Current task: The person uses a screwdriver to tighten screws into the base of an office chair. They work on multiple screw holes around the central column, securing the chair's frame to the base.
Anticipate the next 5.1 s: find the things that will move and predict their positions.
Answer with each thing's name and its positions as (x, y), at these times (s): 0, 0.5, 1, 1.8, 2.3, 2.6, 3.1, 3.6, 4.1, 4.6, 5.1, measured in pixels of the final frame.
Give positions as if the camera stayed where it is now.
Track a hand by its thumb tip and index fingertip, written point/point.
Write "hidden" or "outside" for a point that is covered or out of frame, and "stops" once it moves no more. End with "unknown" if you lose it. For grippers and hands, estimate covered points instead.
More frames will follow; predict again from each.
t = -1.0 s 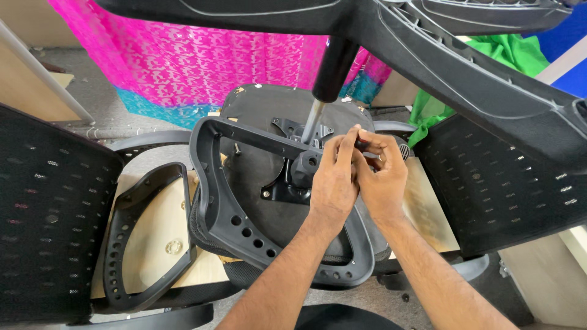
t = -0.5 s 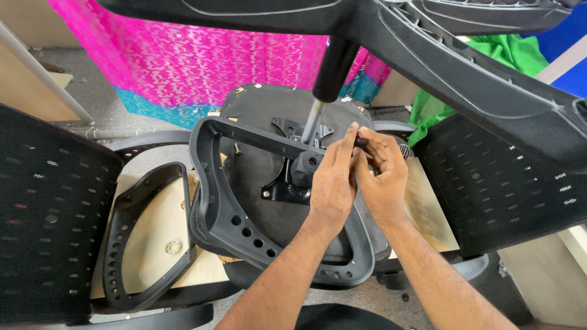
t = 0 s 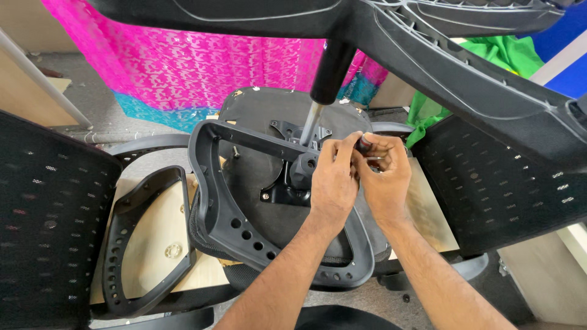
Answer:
screwdriver with dark red, silver-capped handle: (362, 146) (355, 145) (347, 146) (355, 149) (359, 143) (358, 141) (356, 140) (357, 142) (358, 144) (360, 143) (363, 145)
left hand: (354, 168)/(358, 133) (349, 165)/(349, 128) (346, 168)/(339, 130) (350, 171)/(351, 135) (355, 167)/(354, 128) (346, 171)/(351, 128) (347, 169)/(354, 127) (347, 167)/(348, 127) (347, 171)/(352, 130) (348, 169)/(353, 126) (351, 170)/(360, 130)
right hand: (353, 154)/(369, 140) (351, 154)/(360, 138) (345, 155)/(352, 140) (346, 155)/(360, 142) (354, 158)/(364, 131) (353, 157)/(367, 123) (346, 153)/(365, 124) (348, 158)/(361, 118) (344, 154)/(360, 131) (356, 160)/(375, 118) (352, 159)/(371, 135)

